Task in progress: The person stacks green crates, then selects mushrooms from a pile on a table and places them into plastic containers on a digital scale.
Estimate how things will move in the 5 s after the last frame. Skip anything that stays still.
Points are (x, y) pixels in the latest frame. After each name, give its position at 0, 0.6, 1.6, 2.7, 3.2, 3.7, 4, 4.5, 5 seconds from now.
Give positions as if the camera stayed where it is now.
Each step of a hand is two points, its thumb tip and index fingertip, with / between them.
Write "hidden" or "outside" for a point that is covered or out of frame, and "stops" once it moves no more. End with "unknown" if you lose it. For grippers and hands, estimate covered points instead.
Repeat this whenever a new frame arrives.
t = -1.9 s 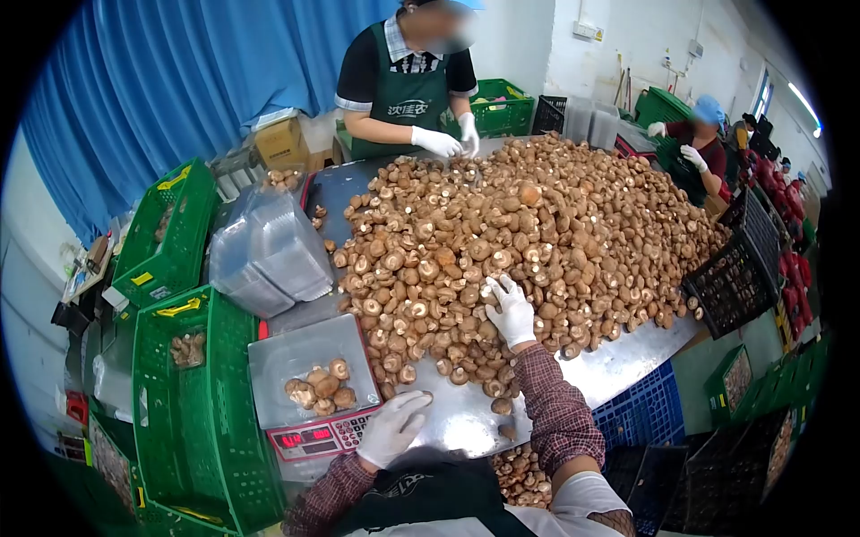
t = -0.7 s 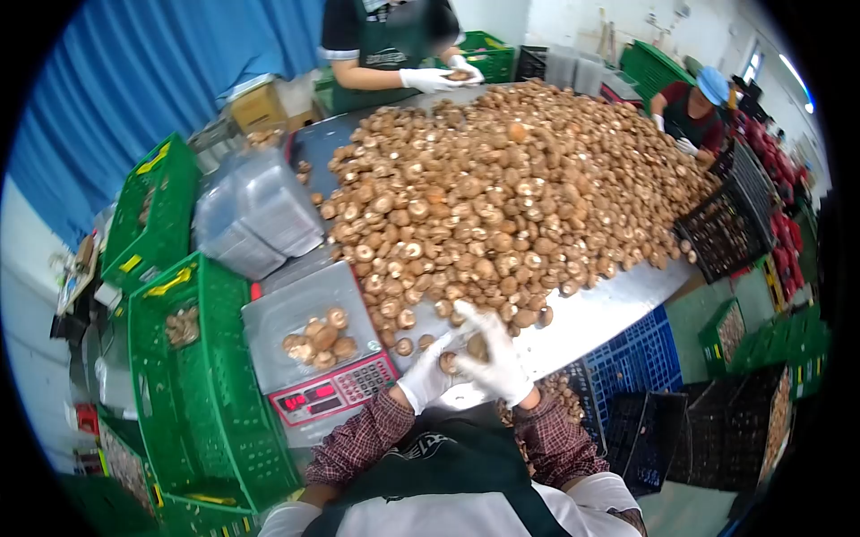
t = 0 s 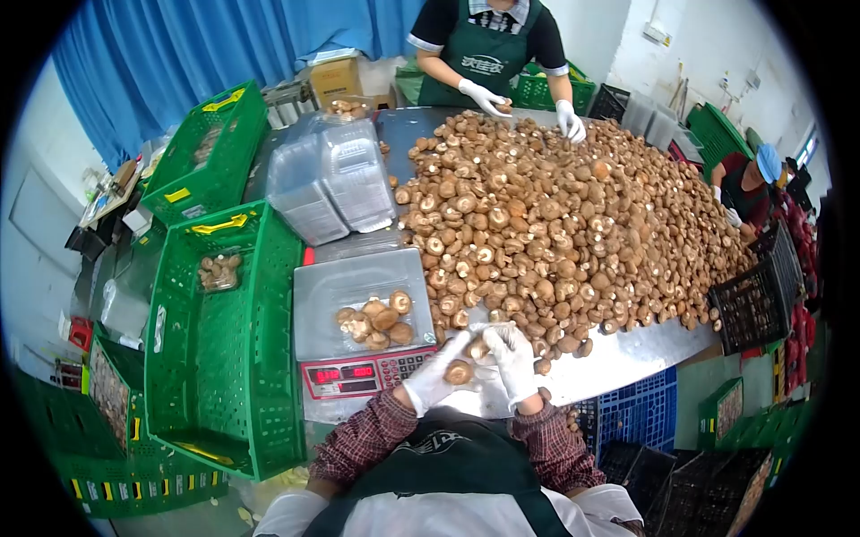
brown shiitake mushroom: (458, 372) (361, 294) hidden hidden hidden hidden hidden hidden hidden
handful of shiitake mushrooms: hidden hidden hidden (534, 324) (565, 336) (379, 306) hidden hidden hidden
round brown shiitake mushroom: hidden hidden hidden hidden (522, 361) (346, 324) (351, 341) (351, 341) hidden
left hand: (463, 335)/(486, 335) (378, 300)/(357, 270) (467, 370)/(478, 350) (502, 383)/(516, 361) (518, 363)/(527, 353) (360, 333)/(333, 296) (365, 352)/(327, 305) (308, 307)/(302, 283) (379, 317)/(374, 301)
right hand: (488, 333)/(483, 329) (563, 400)/(551, 403) (533, 352)/(548, 352) (540, 319)/(536, 292) (575, 348)/(564, 305) (382, 325)/(375, 278) (401, 324)/(403, 270) (410, 297)/(392, 278) (413, 295)/(406, 278)

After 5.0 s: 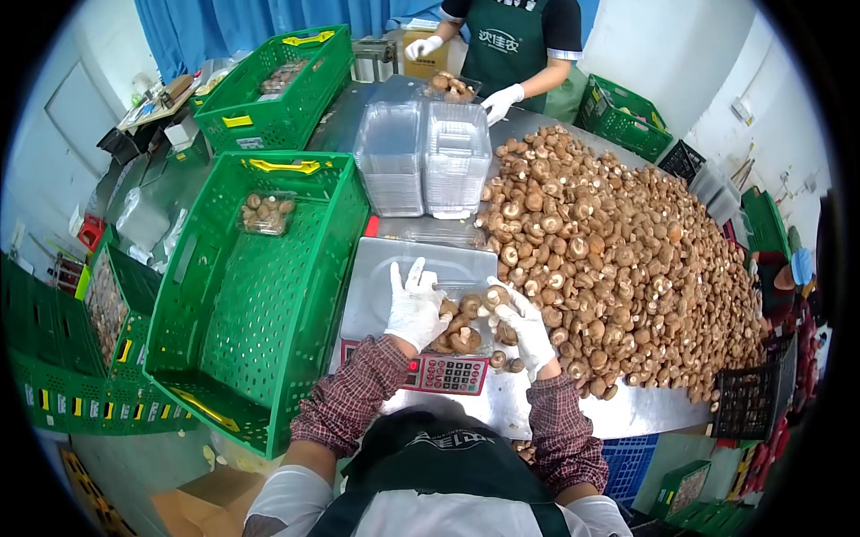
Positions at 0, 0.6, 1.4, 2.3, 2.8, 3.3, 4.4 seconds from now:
pair of shiitake mushrooms: (501, 313) (504, 323) (556, 380) hidden hidden hidden hidden
brown shiitake mushroom: hidden hidden (442, 305) (371, 313) (408, 302) hidden hidden
left hand: (446, 316)/(444, 299) (454, 318)/(450, 298) (454, 305)/(452, 288) (358, 298)/(385, 290) (406, 309)/(407, 275) (447, 327)/(452, 284) (520, 407)/(537, 376)
right hand: (496, 308)/(490, 287) (516, 304)/(492, 302) (573, 360)/(542, 364) (433, 307)/(437, 263) (488, 319)/(483, 305) (516, 303)/(502, 289) (542, 383)/(536, 351)

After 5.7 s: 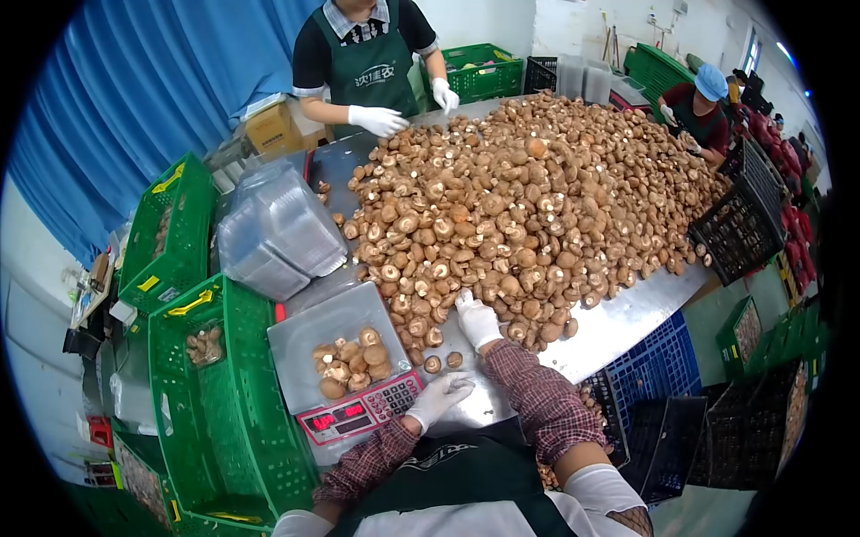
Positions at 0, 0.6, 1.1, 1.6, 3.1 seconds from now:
large shiitake mushroom: hidden hidden (469, 322) (392, 353) hidden
left hand: (469, 389)/(470, 375) (458, 364)/(446, 339) (476, 329)/(467, 313) (362, 350)/(405, 347) (329, 397)/(327, 395)
right hand: (463, 309)/(463, 304) (482, 324)/(490, 318) (583, 413)/(595, 394) (457, 341)/(444, 330) (398, 366)/(398, 356)

